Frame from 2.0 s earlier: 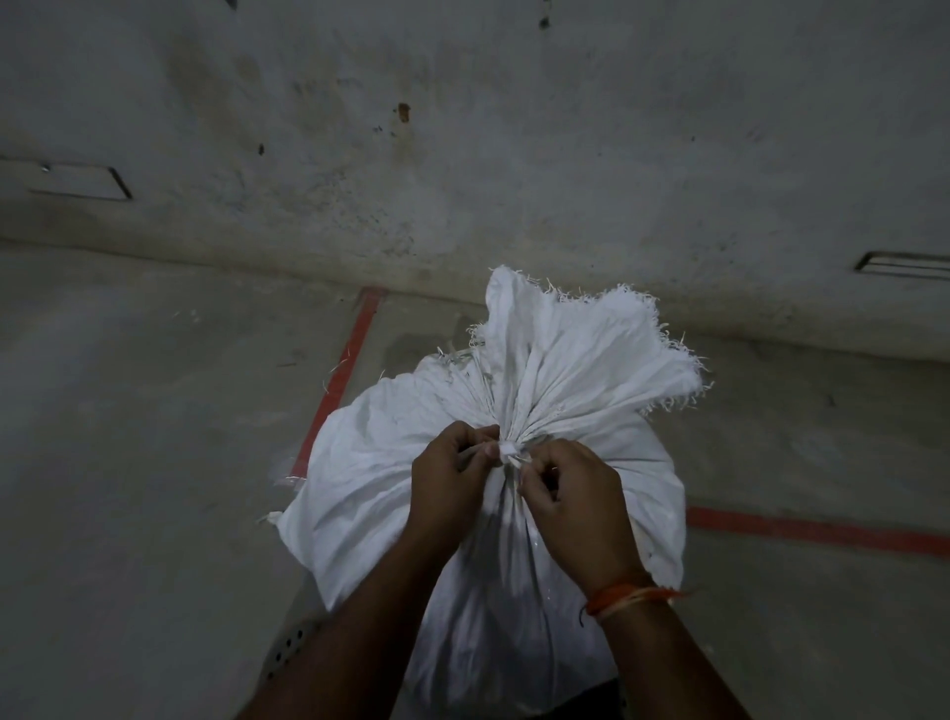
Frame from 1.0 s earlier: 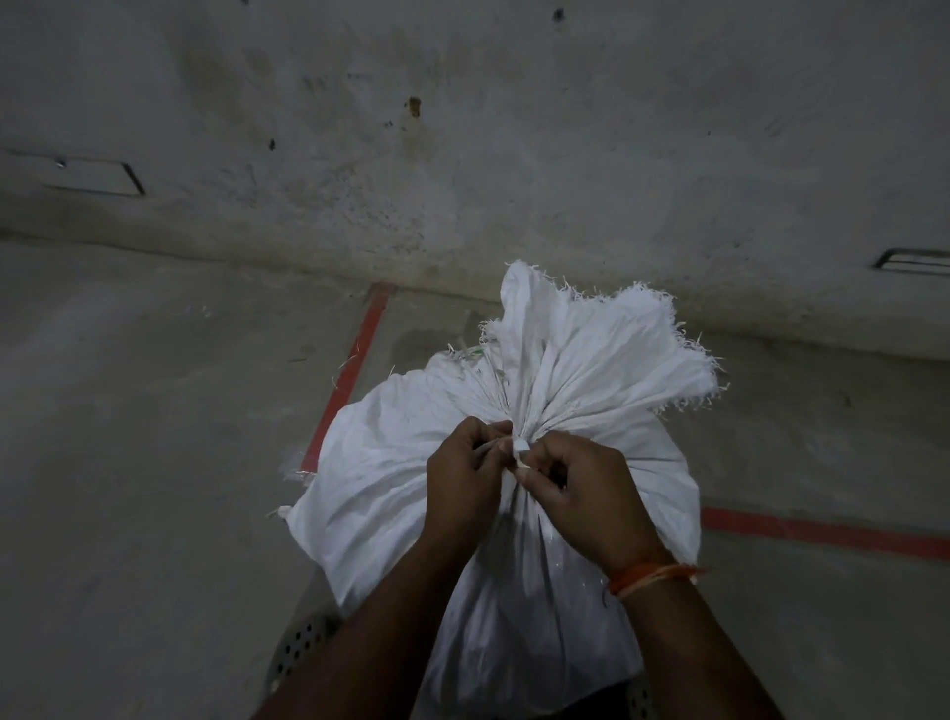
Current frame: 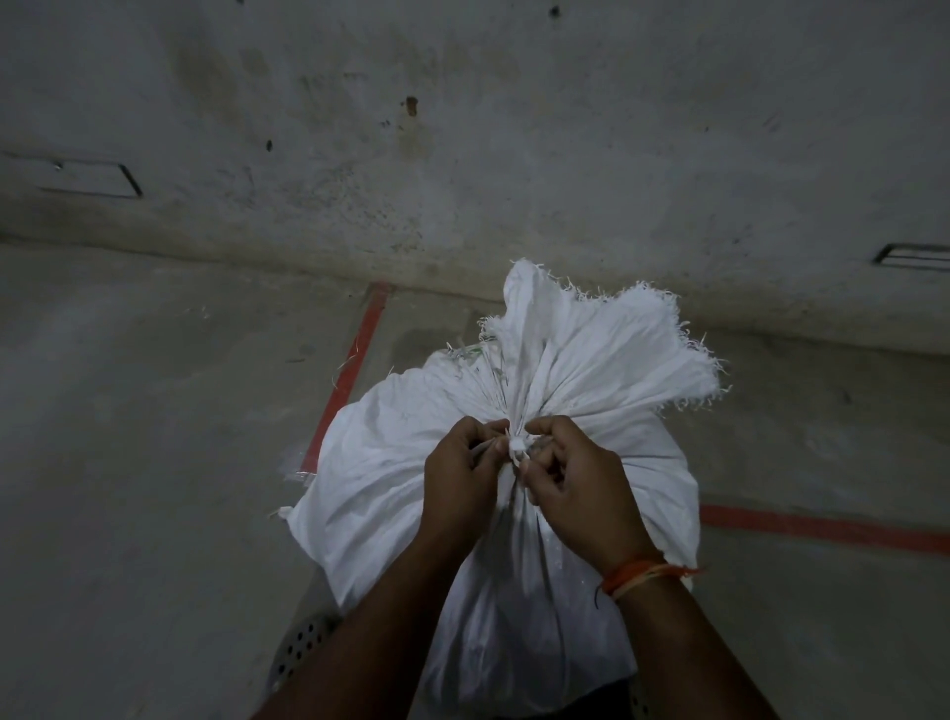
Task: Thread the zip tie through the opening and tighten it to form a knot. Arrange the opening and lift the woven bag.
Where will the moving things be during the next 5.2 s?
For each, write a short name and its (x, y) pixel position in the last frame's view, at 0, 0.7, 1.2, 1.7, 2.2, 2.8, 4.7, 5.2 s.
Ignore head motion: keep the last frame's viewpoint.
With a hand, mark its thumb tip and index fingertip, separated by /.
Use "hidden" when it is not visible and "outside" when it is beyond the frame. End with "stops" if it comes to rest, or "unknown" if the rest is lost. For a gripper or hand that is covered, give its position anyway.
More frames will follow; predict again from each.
white woven bag: (505, 502) (505, 502) (512, 502) (541, 459) (556, 485) (543, 511) (536, 549) (525, 553)
white tie strip: (517, 445) (519, 447) (526, 455) (537, 440) (540, 489) (548, 510) stops
left hand: (501, 443)/(502, 450) (507, 445)/(508, 451) (503, 399)/(490, 406) (636, 267)/(590, 271) (620, 196)/(598, 239) (641, 329)/(546, 121) (574, 387)/(555, 312) (565, 338)/(540, 384)
right hand: (525, 456)/(525, 430) (514, 452)/(518, 438) (583, 407)/(589, 437) (621, 276)/(614, 288) (645, 196)/(593, 225) (622, 201)/(584, 237) (591, 323)/(552, 340) (586, 377)/(616, 321)

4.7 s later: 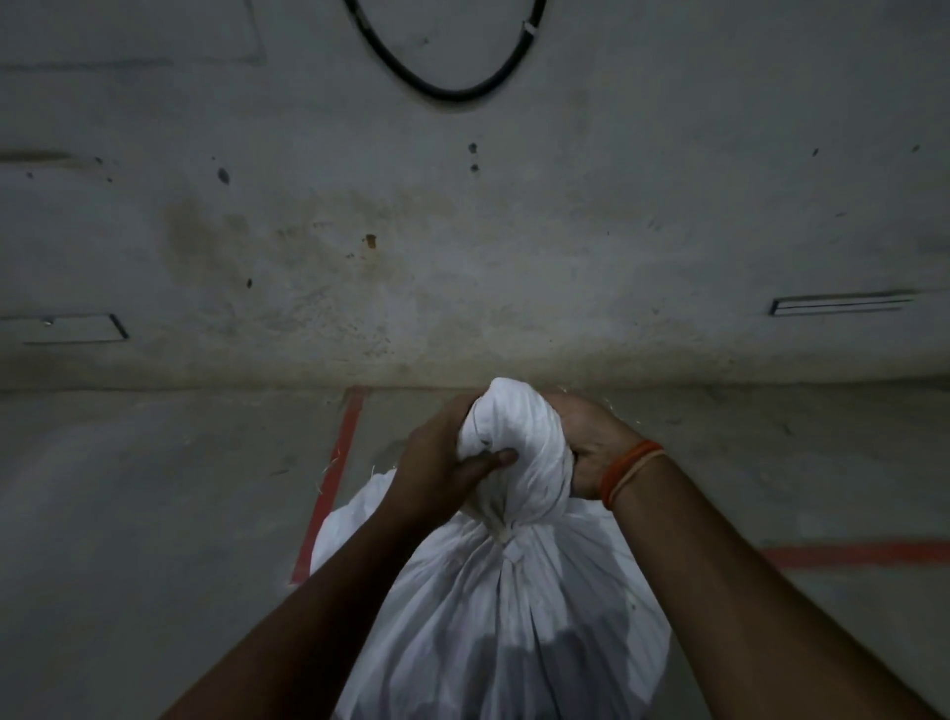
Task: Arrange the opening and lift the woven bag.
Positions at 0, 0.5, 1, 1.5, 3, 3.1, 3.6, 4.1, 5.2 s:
white woven bag: (502, 579) (493, 584) (490, 578) (485, 575) (486, 580) (486, 577) (493, 553) (486, 341) outside
white tie strip: (511, 548) (508, 548) (511, 546) (521, 560) (509, 552) (511, 551) (502, 520) (497, 269) outside
left hand: (514, 449)/(494, 395) (503, 413)/(493, 451) (515, 471)/(450, 405) (477, 469)/(483, 490) (484, 570)/(461, 463) (481, 559)/(461, 467) (486, 527)/(471, 457) (488, 285)/(487, 266) outside
right hand: (521, 399)/(497, 416) (520, 439)/(541, 395) (534, 414)/(525, 441) (530, 441)/(522, 478) (519, 543)/(516, 464) (515, 582)/(514, 468) (510, 512)/(507, 463) (510, 240)/(515, 252) outside

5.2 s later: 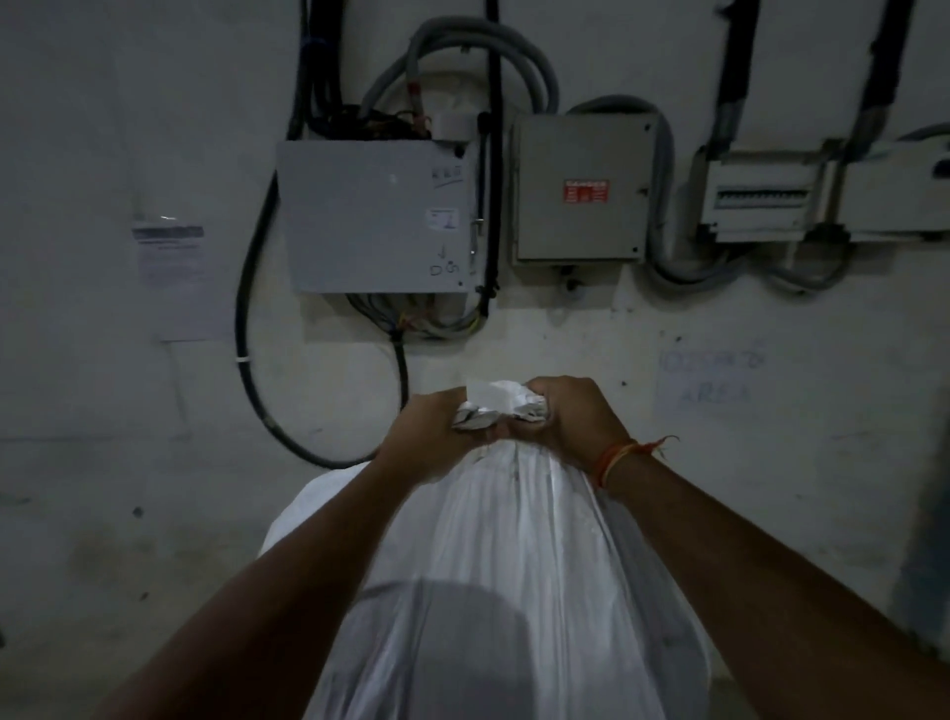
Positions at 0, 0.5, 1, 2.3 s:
white woven bag: (497, 572) (789, 546) outside outside
white tie strip: (490, 398) (749, 390) (901, 437) outside
left hand: (505, 429)/(485, 412) (763, 421)/(733, 403) (922, 463)/(878, 436) outside
right hand: (490, 422)/(523, 412) (756, 419)/(774, 407) (926, 460)/(909, 444) outside

